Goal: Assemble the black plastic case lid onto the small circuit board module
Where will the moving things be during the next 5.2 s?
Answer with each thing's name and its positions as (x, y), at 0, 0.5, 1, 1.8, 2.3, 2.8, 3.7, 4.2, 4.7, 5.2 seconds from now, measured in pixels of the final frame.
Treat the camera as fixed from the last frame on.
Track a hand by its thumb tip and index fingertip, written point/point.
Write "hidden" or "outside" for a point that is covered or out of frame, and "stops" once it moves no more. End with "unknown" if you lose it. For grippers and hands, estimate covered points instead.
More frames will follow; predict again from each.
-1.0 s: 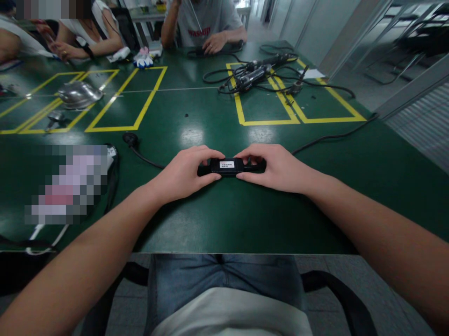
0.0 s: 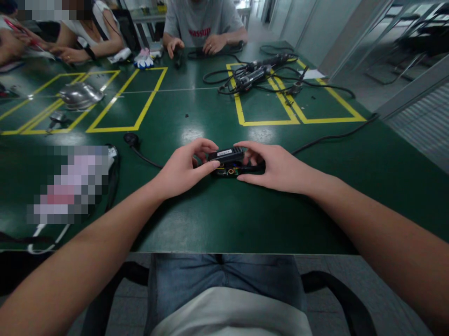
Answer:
black plastic case lid with white label: (224, 154) (214, 151) (214, 152) (214, 152) (214, 152) (214, 152) (215, 152) (216, 150) (227, 164) (229, 166)
left hand: (218, 164)/(217, 154) (204, 158)/(205, 155) (210, 170)/(207, 170) (210, 168)/(208, 166) (205, 171)/(206, 171) (207, 170)/(207, 172) (204, 159)/(206, 150) (205, 156)/(209, 149) (217, 169)/(224, 159) (216, 173)/(223, 162)
right hand: (237, 178)/(229, 153) (243, 174)/(242, 168) (243, 172)/(244, 169) (242, 169)/(244, 168) (246, 169)/(246, 170) (244, 169)/(248, 173) (245, 172)/(246, 171) (245, 173)/(246, 164) (250, 175)/(235, 161) (239, 176)/(237, 166)

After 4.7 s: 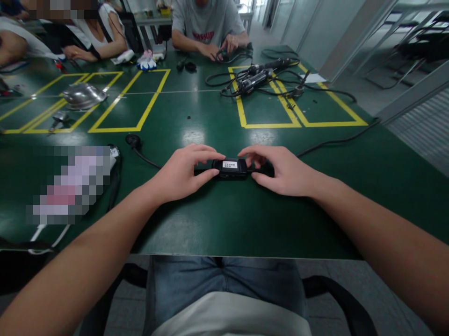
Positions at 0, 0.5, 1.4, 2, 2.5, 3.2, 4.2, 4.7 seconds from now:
right hand: (251, 177)/(237, 162) (241, 178)/(239, 167) stops

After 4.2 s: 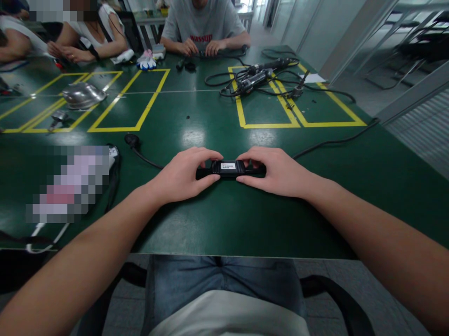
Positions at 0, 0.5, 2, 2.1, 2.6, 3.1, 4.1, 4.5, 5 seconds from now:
black plastic case lid with white label: (228, 167) (228, 167) (218, 156) stops
left hand: (217, 177)/(222, 163) (216, 177)/(222, 162) (211, 172)/(210, 171) (211, 172)/(211, 171) (212, 171)/(211, 172) (207, 171)/(207, 172) (208, 164)/(211, 162) (207, 160)/(216, 153) (206, 161)/(214, 155)
right hand: (236, 180)/(234, 168) (237, 179)/(234, 166) (242, 173)/(244, 172) (242, 173)/(243, 172) (245, 171)/(245, 171) (247, 172)/(248, 172) (244, 171)/(245, 175) stops

